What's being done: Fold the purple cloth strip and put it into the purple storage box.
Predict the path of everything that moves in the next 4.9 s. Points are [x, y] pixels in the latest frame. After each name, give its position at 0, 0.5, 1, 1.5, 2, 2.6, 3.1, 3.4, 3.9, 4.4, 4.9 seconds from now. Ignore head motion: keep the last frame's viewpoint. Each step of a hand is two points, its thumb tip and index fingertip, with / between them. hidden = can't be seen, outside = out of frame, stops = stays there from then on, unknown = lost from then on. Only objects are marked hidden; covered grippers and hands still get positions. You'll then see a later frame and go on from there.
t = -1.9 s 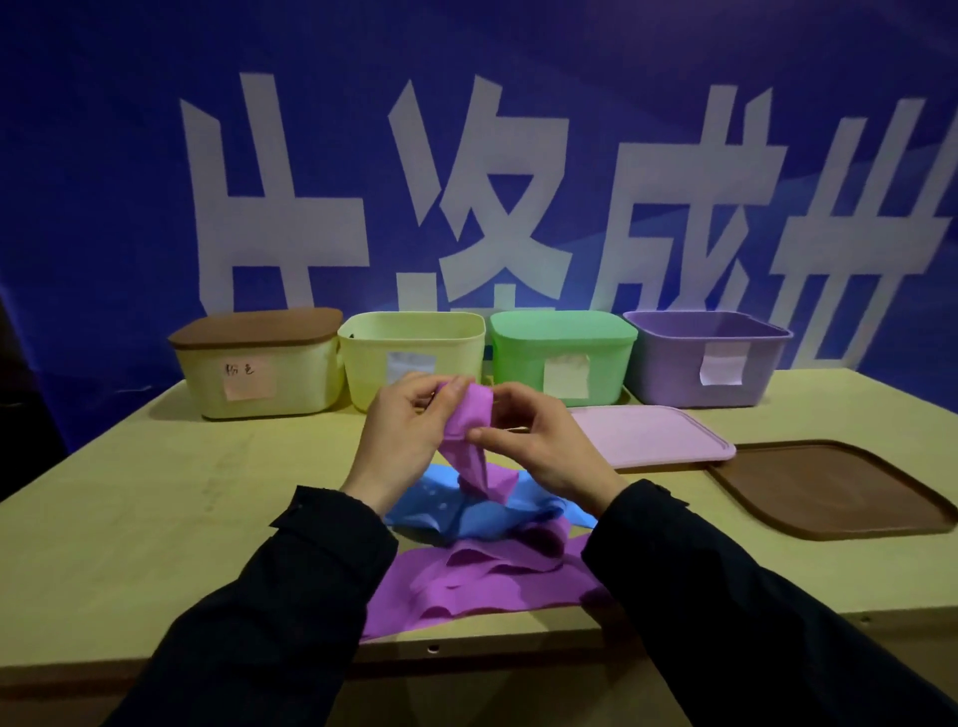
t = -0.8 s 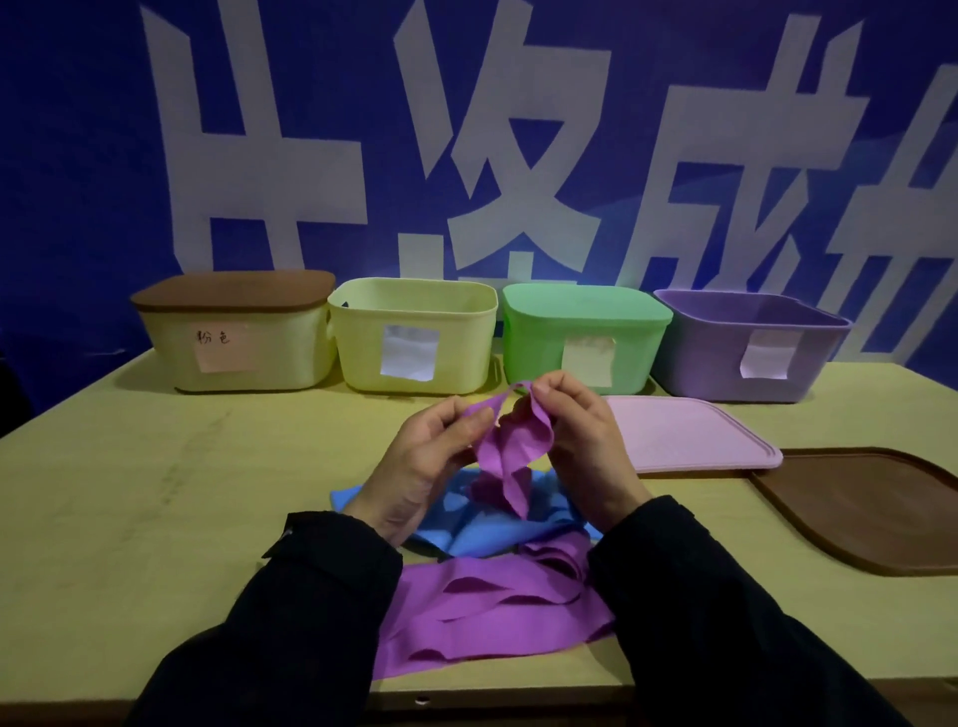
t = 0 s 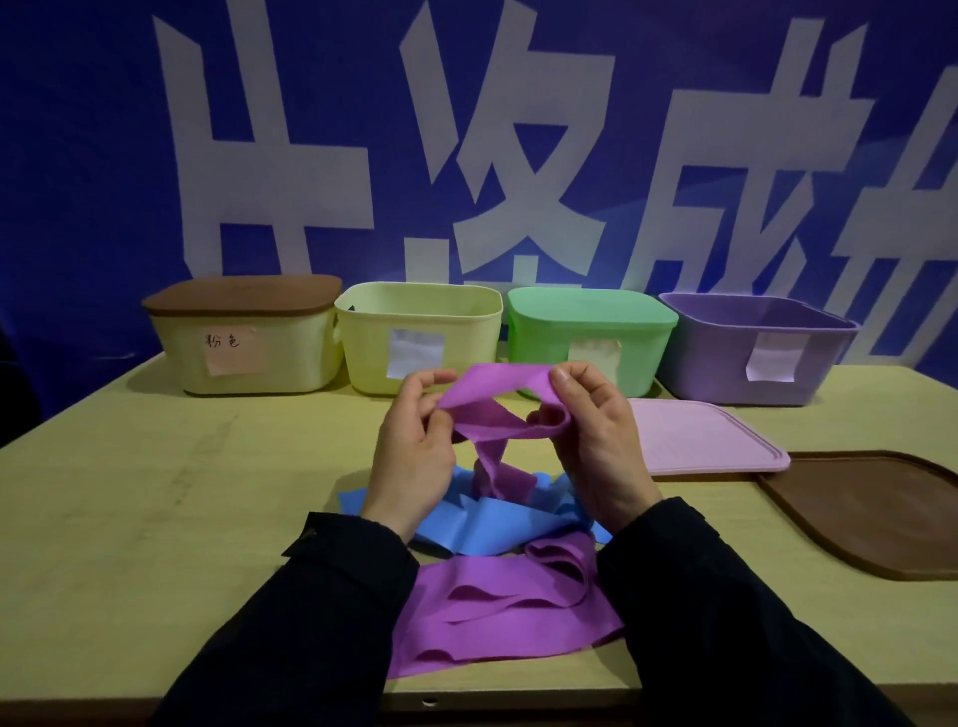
purple cloth strip: [494, 420] [427, 427] [478, 375] [488, 406] [466, 475] [459, 451] [473, 445] [465, 442] [467, 446] [465, 456] [466, 454]
left hand: [440, 410]/[460, 381] [339, 366]/[356, 358] [356, 381]/[367, 353] [369, 391]/[352, 360] [416, 398]/[421, 372] [436, 411]/[453, 389] [480, 402]/[480, 388] [452, 398]/[466, 384] [456, 405]/[469, 392] [445, 400]/[454, 396] [455, 407]/[454, 393]
right hand: [548, 376]/[547, 382] [470, 478]/[484, 454] [575, 366]/[584, 385] [606, 386]/[598, 383] [515, 378]/[499, 366] [457, 408]/[451, 394] [473, 402]/[480, 388] [474, 402]/[480, 390] [477, 402]/[480, 395] [469, 408]/[469, 402] [472, 411]/[467, 397]

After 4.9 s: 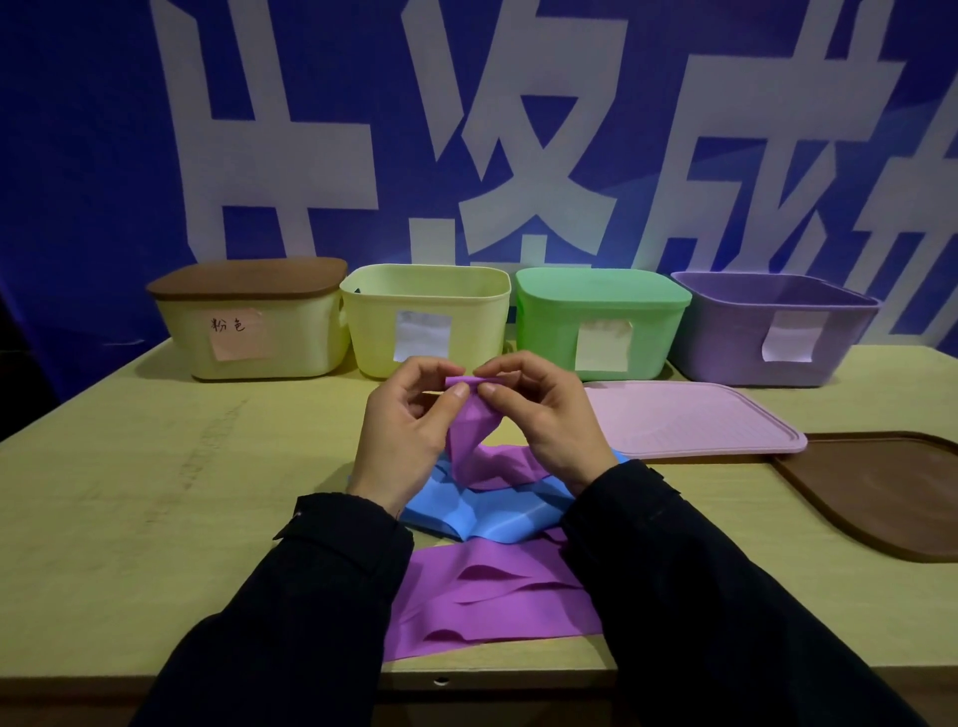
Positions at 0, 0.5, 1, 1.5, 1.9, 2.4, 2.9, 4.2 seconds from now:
purple cloth strip: [474, 436] [477, 431] [482, 432] [481, 424] [477, 395] [487, 402] [480, 408] [491, 403]
left hand: [463, 389]/[462, 374] [462, 390]/[461, 365] [462, 390]/[466, 377] [461, 390]/[461, 374] [458, 367]/[453, 378] [469, 379]/[471, 369] stops
right hand: [480, 392]/[475, 378] [482, 392]/[482, 378] [477, 384]/[475, 378] [475, 388]/[473, 367] [466, 394]/[473, 384] [477, 389]/[475, 378] [473, 391]/[462, 382] [488, 405]/[506, 410]

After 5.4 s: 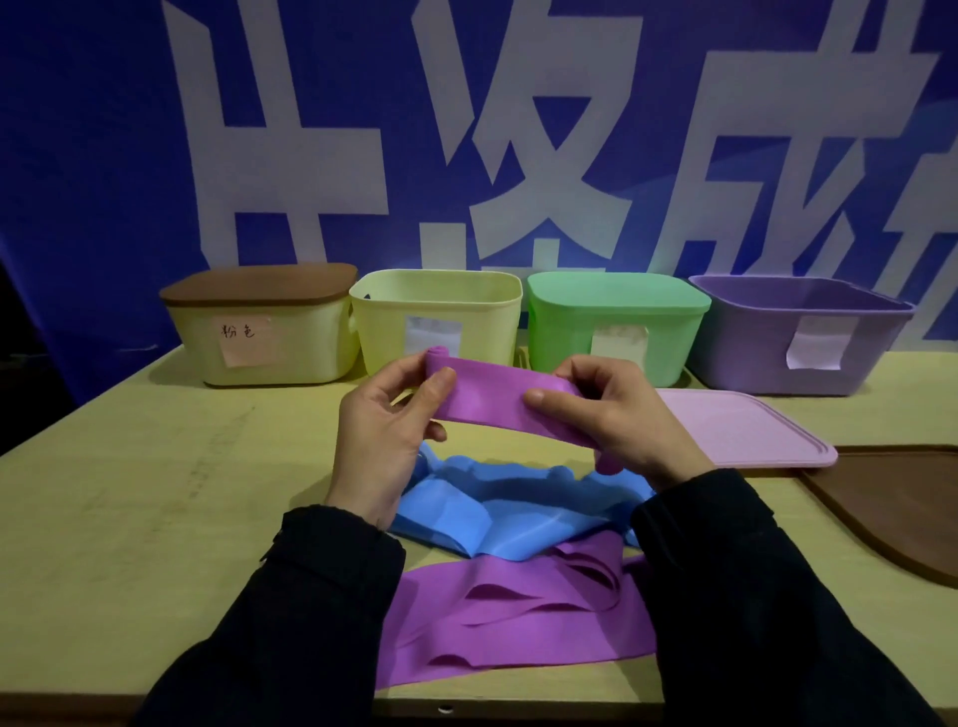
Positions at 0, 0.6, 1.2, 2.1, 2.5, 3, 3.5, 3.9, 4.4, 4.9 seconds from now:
purple cloth strip: [506, 399] [502, 395] [502, 390] [506, 394] [500, 396] [495, 398] [503, 400] [497, 407] [497, 413] [496, 419]
left hand: [446, 371]/[443, 349] [445, 373]/[444, 340] [456, 374]/[450, 355] [461, 379]/[455, 359] [451, 379]/[435, 354] [456, 377]/[432, 355] [466, 390]/[453, 360] [469, 385]/[469, 364] [475, 389]/[475, 372] [485, 398]/[483, 378]
right hand: [526, 391]/[557, 408] [530, 385]/[553, 390] [546, 369]/[562, 380] [544, 370]/[556, 383] [539, 376]/[551, 391] [539, 381]/[549, 395] [533, 375]/[547, 392] [517, 384]/[531, 397] [508, 392]/[522, 402] [496, 399]/[509, 410]

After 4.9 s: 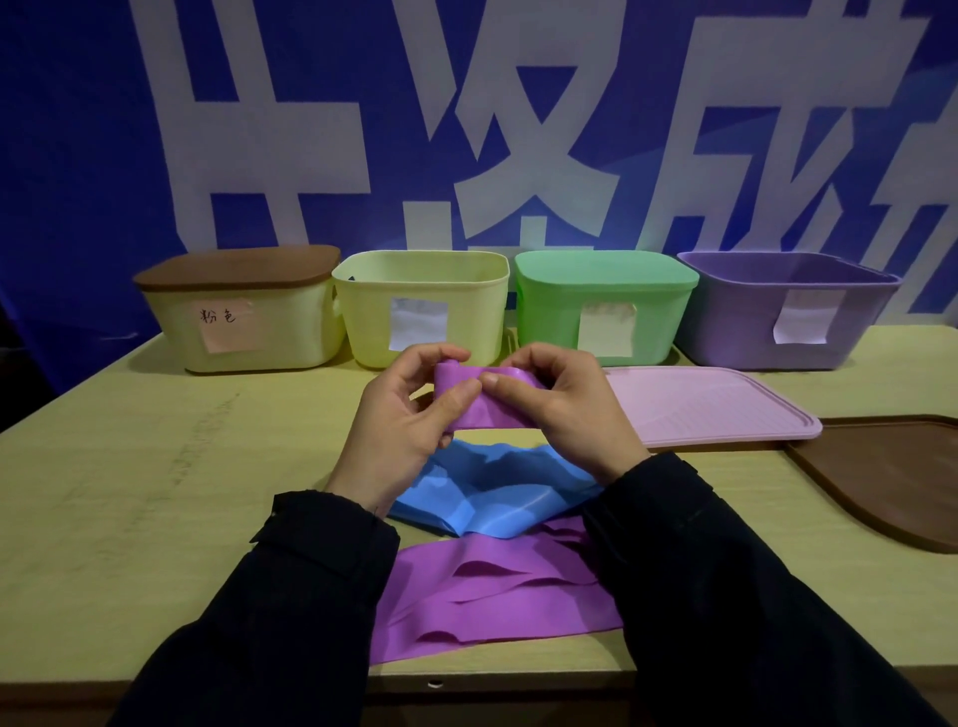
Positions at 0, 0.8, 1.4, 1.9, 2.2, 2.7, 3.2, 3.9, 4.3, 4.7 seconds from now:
purple cloth strip: [482, 399] [483, 401] [482, 403] [482, 388] [482, 391] [482, 381] [479, 383] [470, 382] stops
right hand: [482, 379]/[495, 389] [478, 390]/[486, 387] [476, 396]/[488, 395] [481, 386]/[495, 384] [481, 385]/[477, 389] [487, 374]/[480, 370] [477, 379]/[476, 374] [473, 385]/[480, 386] [479, 384]/[486, 380] [475, 379]/[491, 369]

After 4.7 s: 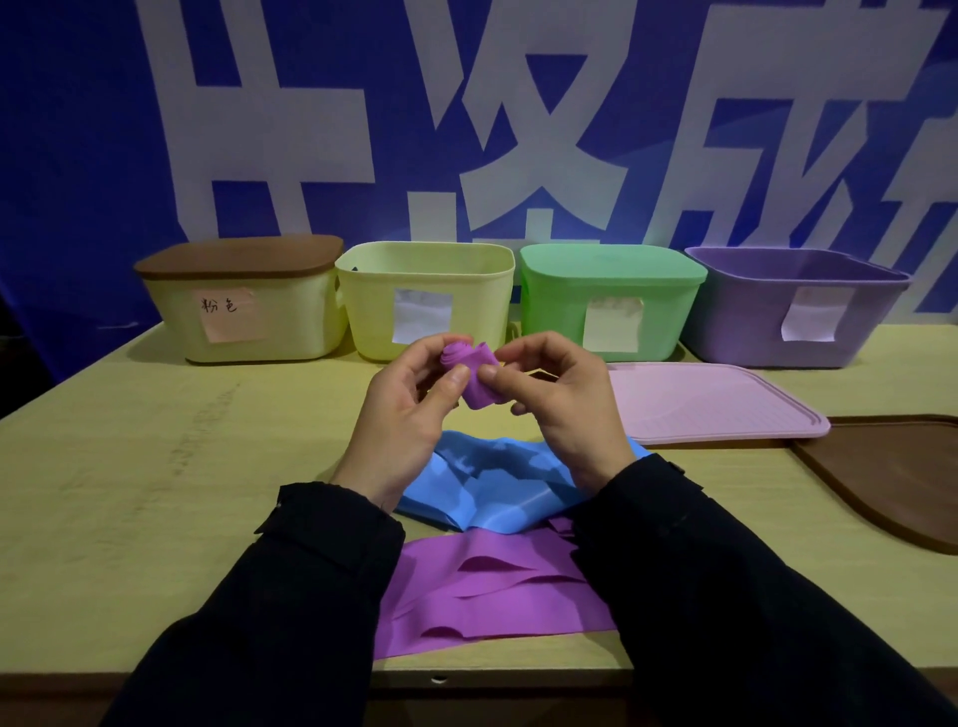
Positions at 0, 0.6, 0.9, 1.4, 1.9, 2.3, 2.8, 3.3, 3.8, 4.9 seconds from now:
purple cloth strip: [472, 370] [469, 370] [495, 351] [693, 324] [806, 273] [772, 265] hidden hidden hidden hidden
purple cloth strip: [510, 559] [510, 559] [510, 559] [510, 559] [510, 559] [510, 559] [510, 559] [510, 559] [510, 559] [469, 440]
bunch of purple cloth strips: [491, 612] [491, 612] [491, 612] [491, 612] [491, 612] [491, 612] [491, 612] [491, 612] [389, 619] [483, 555]
left hand: [464, 369]/[473, 341] [478, 369]/[480, 347] [490, 353]/[498, 331] [682, 325]/[683, 310] [797, 275]/[785, 266] [768, 256]/[755, 257] [767, 277]/[759, 279] [463, 403]/[452, 413] [356, 575]/[336, 550] [454, 404]/[440, 371]
right hand: [481, 372]/[498, 362] [475, 393]/[500, 375] [505, 371]/[512, 354] [707, 342]/[727, 330] [806, 283]/[825, 276] [778, 261]/[786, 264] [765, 282]/[759, 296] [516, 404]/[517, 410] [377, 489]/[371, 495] [445, 372]/[457, 385]

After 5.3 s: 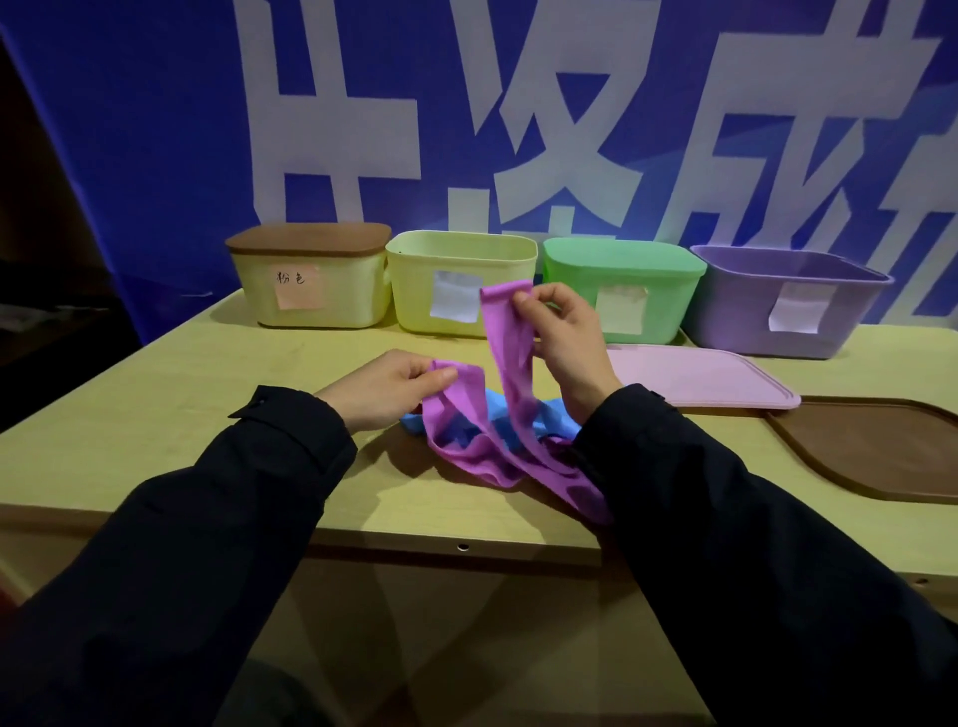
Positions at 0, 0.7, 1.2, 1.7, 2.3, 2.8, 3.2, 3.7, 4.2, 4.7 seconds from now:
purple cloth strip: [516, 375] [553, 317] [543, 365] [533, 387] [530, 389] [532, 387] [531, 388] [531, 388] [528, 370] [551, 364]
bunch of purple cloth strips: [479, 442] [501, 475] stops
left hand: [455, 372]/[438, 411] [499, 295]/[507, 290] [529, 305]/[545, 308] [524, 342]/[533, 329] [524, 340]/[527, 324] [527, 339]/[524, 321] [523, 343]/[525, 331] [528, 346]/[524, 328] [523, 329]/[528, 319] [531, 331]/[533, 310]
right hand: [515, 301]/[519, 311] [579, 179]/[586, 197] [550, 309]/[546, 311] [547, 344]/[546, 330] [540, 340]/[537, 331] [548, 340]/[550, 317] [544, 345]/[538, 330] [540, 341]/[538, 332] [538, 319]/[532, 300] [538, 343]/[551, 315]

